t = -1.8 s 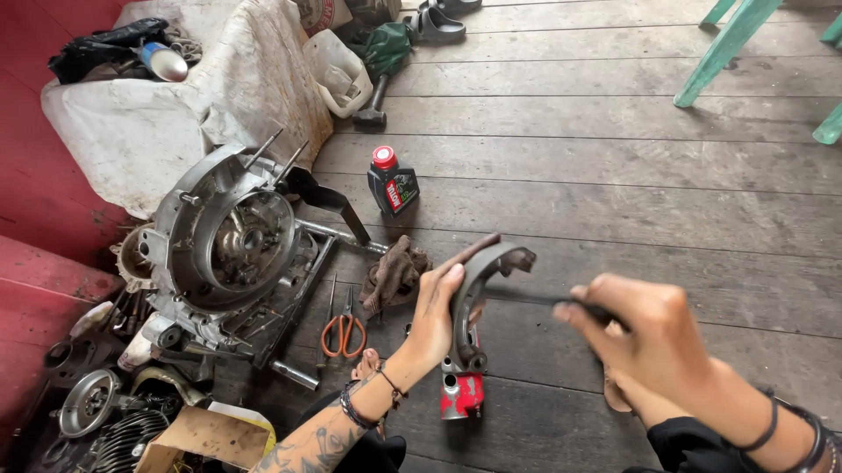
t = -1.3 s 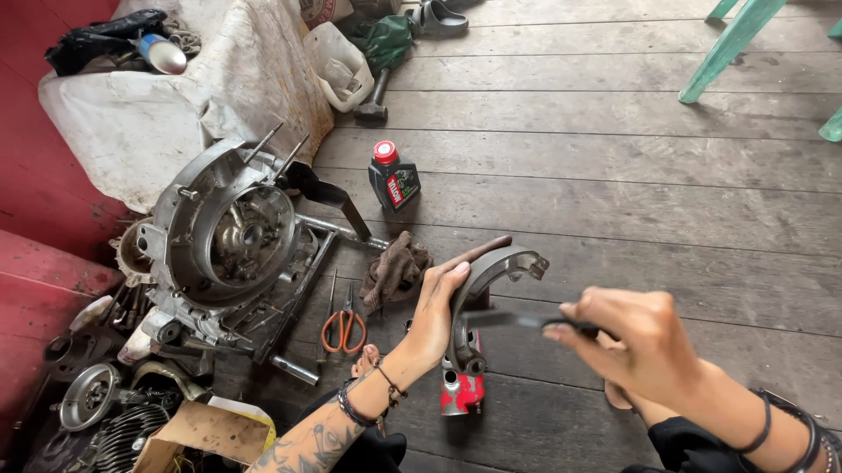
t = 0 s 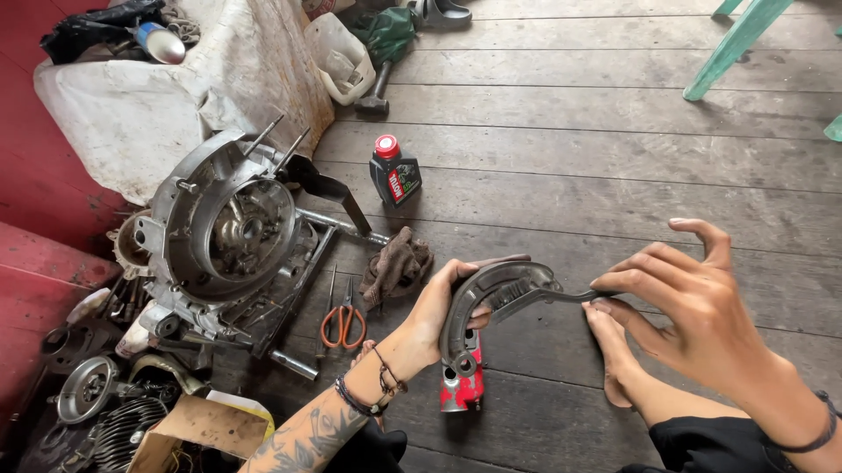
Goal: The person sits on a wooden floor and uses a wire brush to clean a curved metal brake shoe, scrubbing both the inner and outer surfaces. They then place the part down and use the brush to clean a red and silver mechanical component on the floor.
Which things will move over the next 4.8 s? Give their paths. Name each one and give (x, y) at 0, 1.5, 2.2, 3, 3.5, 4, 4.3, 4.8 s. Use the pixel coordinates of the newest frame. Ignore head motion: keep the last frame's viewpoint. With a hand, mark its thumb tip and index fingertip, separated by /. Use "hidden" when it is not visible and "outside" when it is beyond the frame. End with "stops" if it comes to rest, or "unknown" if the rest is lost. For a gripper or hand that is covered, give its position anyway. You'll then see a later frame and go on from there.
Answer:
curved metal brake shoe: (466, 296) (473, 303) (458, 278) (454, 280) (449, 280) (442, 275) (445, 275) (471, 282)
black-handled wire brush: (581, 296) (581, 284) (598, 285) (561, 322) (607, 274) (590, 294) (606, 273) (602, 235)
left hand: (470, 270)/(514, 261) (482, 273)/(522, 261) (471, 289)/(465, 255) (472, 300)/(469, 250) (466, 296)/(477, 240) (455, 292)/(468, 235) (458, 292)/(471, 235) (479, 293)/(495, 257)
right hand: (605, 311)/(600, 295) (598, 294)/(603, 278) (627, 299)/(635, 294) (575, 332)/(592, 329) (630, 292)/(635, 284) (606, 311)/(618, 301) (626, 289)/(631, 281) (600, 268)/(578, 259)

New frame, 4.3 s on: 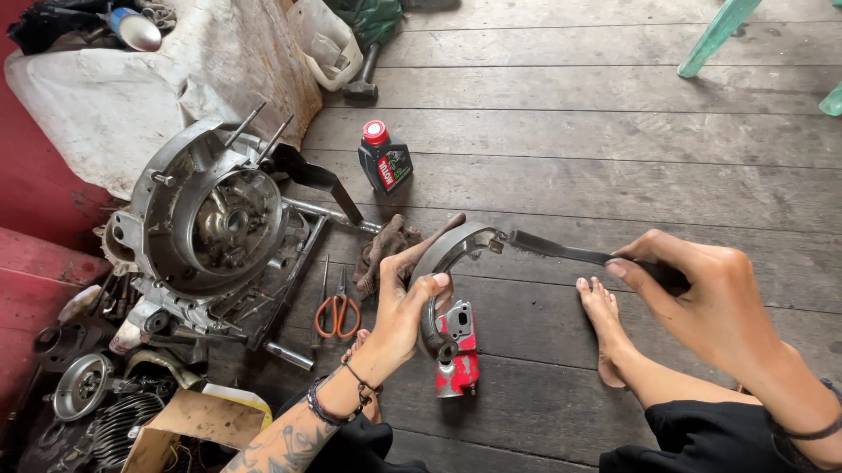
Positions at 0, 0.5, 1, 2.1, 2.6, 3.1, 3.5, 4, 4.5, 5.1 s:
curved metal brake shoe: (434, 265) (461, 271) (539, 269) (539, 355) (495, 356) (486, 353) (498, 352) (521, 347) (525, 353) (504, 355)
black-handled wire brush: (599, 259) (594, 220) (580, 185) (578, 265) (597, 311) (585, 317) (581, 352) (558, 348) (574, 356) (564, 362)
left hand: (447, 282)/(460, 223) (469, 282)/(486, 245) (536, 310)/(538, 232) (504, 395)/(534, 303) (508, 383)/(467, 291) (503, 378)/(466, 302) (409, 426)/(495, 296) (435, 348)/(502, 295) (440, 350)/(510, 297) (430, 375)/(477, 291)
right hand: (619, 275)/(624, 267) (592, 254)/(570, 245) (547, 228)/(540, 209) (562, 323)/(556, 270) (636, 334)/(606, 299) (621, 347)/(605, 311) (620, 371)/(598, 341) (559, 361)/(553, 343) (579, 368)/(572, 340) (568, 369)/(563, 353)

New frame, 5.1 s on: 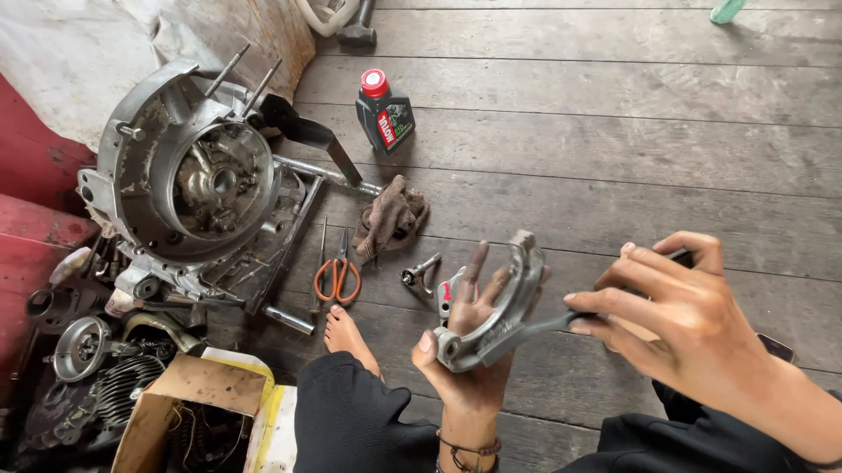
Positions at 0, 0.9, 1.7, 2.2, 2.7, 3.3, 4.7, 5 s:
curved metal brake shoe: (509, 310) (500, 315) (483, 318) stops
black-handled wire brush: (574, 318) (575, 313) (579, 302) (607, 266) (632, 257) (630, 263) (583, 305) (595, 282)
left hand: (431, 330)/(482, 244) (441, 357)/(468, 241) (446, 366)/(446, 245) (447, 364)/(451, 245) (451, 380)/(444, 243) (491, 390)/(444, 247) (468, 383)/(443, 245) (457, 382)/(444, 244)
right hand: (578, 325)/(573, 309) (576, 328)/(571, 304) (581, 314)/(582, 291) (609, 269)/(605, 256) (633, 262)/(635, 248) (637, 271)/(628, 256) (578, 316)/(584, 298) (598, 300)/(600, 278)

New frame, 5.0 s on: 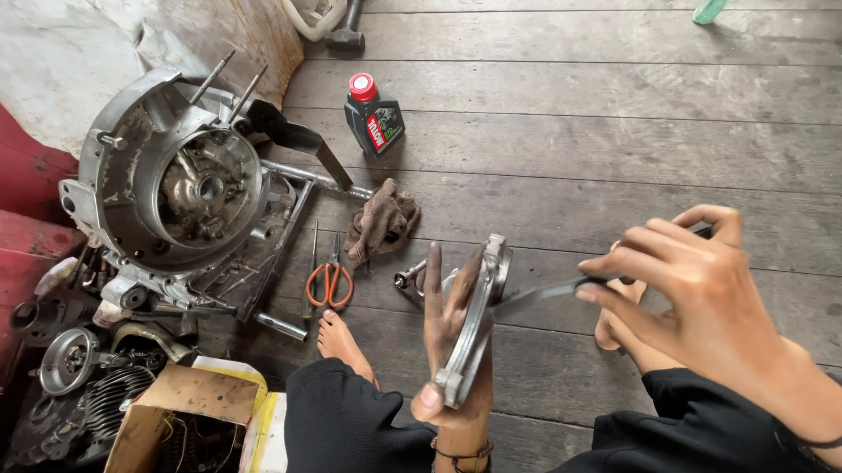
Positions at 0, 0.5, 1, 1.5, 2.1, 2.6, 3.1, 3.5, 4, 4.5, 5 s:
curved metal brake shoe: (476, 323) (471, 326) (479, 334) (468, 333) (465, 354) (476, 360) (471, 352) (462, 358) (466, 344) (467, 339) (479, 324)
black-handled wire brush: (585, 281) (583, 292) (660, 246) (616, 257) (578, 349) (598, 382) (587, 306) (572, 337) (579, 362) (588, 314) (611, 277)
left hand: (449, 385)/(435, 246) (433, 387)/(429, 247) (376, 355)/(443, 249) (404, 393)/(417, 253) (481, 305)/(408, 275) (518, 323)/(419, 283) (467, 302)/(454, 258) (490, 297)/(460, 265) (520, 446)/(425, 265) (517, 433)/(424, 261) (432, 396)/(433, 240)
right hand: (589, 299)/(590, 277) (577, 304)/(581, 284) (678, 261)/(690, 229) (636, 271)/(636, 239) (594, 364)/(589, 347) (614, 399)/(638, 383) (612, 328)/(614, 293) (594, 351)/(595, 328) (591, 354)/(608, 386) (608, 337)/(612, 316) (619, 297)/(630, 293)

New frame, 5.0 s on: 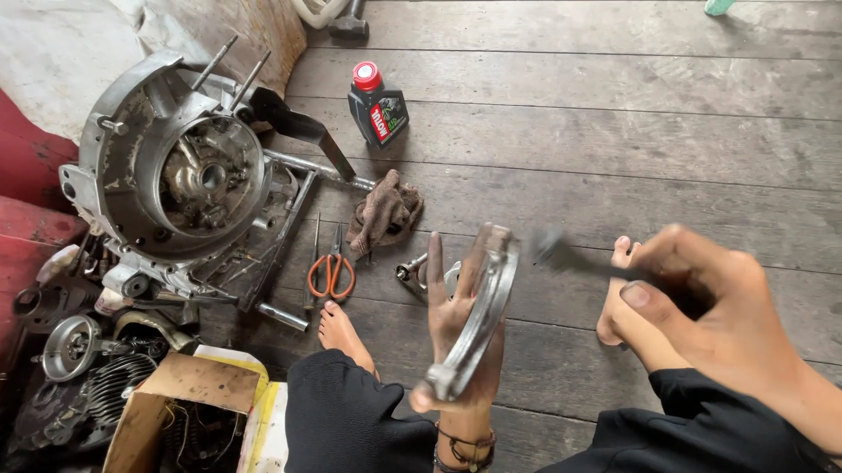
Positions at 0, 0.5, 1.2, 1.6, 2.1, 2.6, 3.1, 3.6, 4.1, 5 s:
curved metal brake shoe: (483, 319) (513, 322) (509, 317) (467, 298) (485, 299) (518, 303) (529, 304) (517, 297) (523, 297) (518, 292)
black-handled wire brush: (618, 273) (614, 211) (628, 217) (662, 207) (685, 248) (640, 281) (644, 279) (625, 294) (618, 294) (622, 322)
left hand: (434, 393)/(436, 232) (599, 416)/(485, 253) (592, 396)/(514, 262) (544, 371)/(470, 247) (552, 368)/(487, 251) (572, 375)/(534, 256) (590, 381)/(546, 264) (580, 372)/(529, 255) (584, 374)/(536, 254) (576, 362)/(527, 249)
right hand: (626, 294)/(637, 289) (586, 261)/(571, 247) (604, 264)/(579, 238) (675, 241)/(646, 207) (663, 256)/(697, 234) (588, 273)/(620, 280) (590, 294)/(622, 283) (578, 315)/(611, 301) (581, 317)/(619, 302) (582, 328)/(625, 318)

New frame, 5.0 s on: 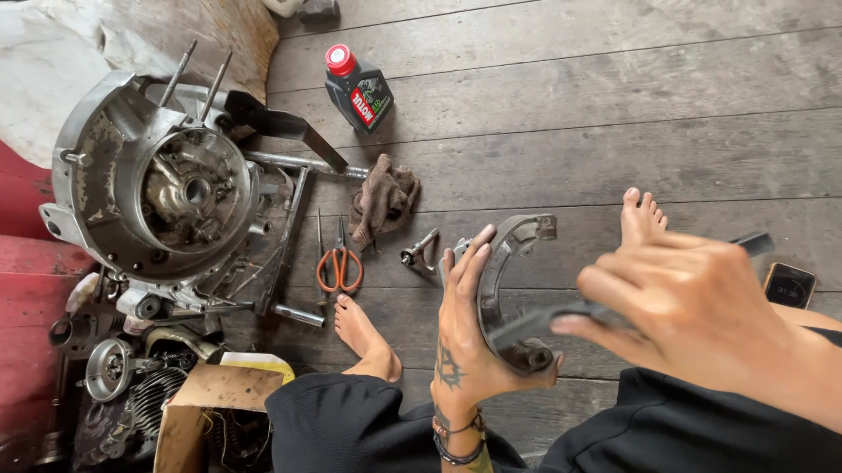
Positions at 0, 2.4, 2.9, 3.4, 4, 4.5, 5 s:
curved metal brake shoe: (489, 289) (419, 262) (437, 188) (464, 215) (479, 223) (489, 247) (484, 291)
black-handled wire brush: (608, 309) (568, 173) (592, 205) (543, 259) (604, 216) (592, 242) (615, 241)
left hand: (563, 355)/(490, 244) (475, 336)/(422, 189) (435, 257)/(441, 172) (396, 228)/(467, 209) (423, 239)/(482, 205) (422, 230)/(499, 226) (423, 302)/(505, 266)
right hand: (564, 320)/(611, 303) (570, 197)/(585, 166) (616, 230)/(610, 198) (560, 280)/(557, 259) (628, 227)/(621, 208) (628, 262)/(613, 235) (621, 264)/(601, 231)

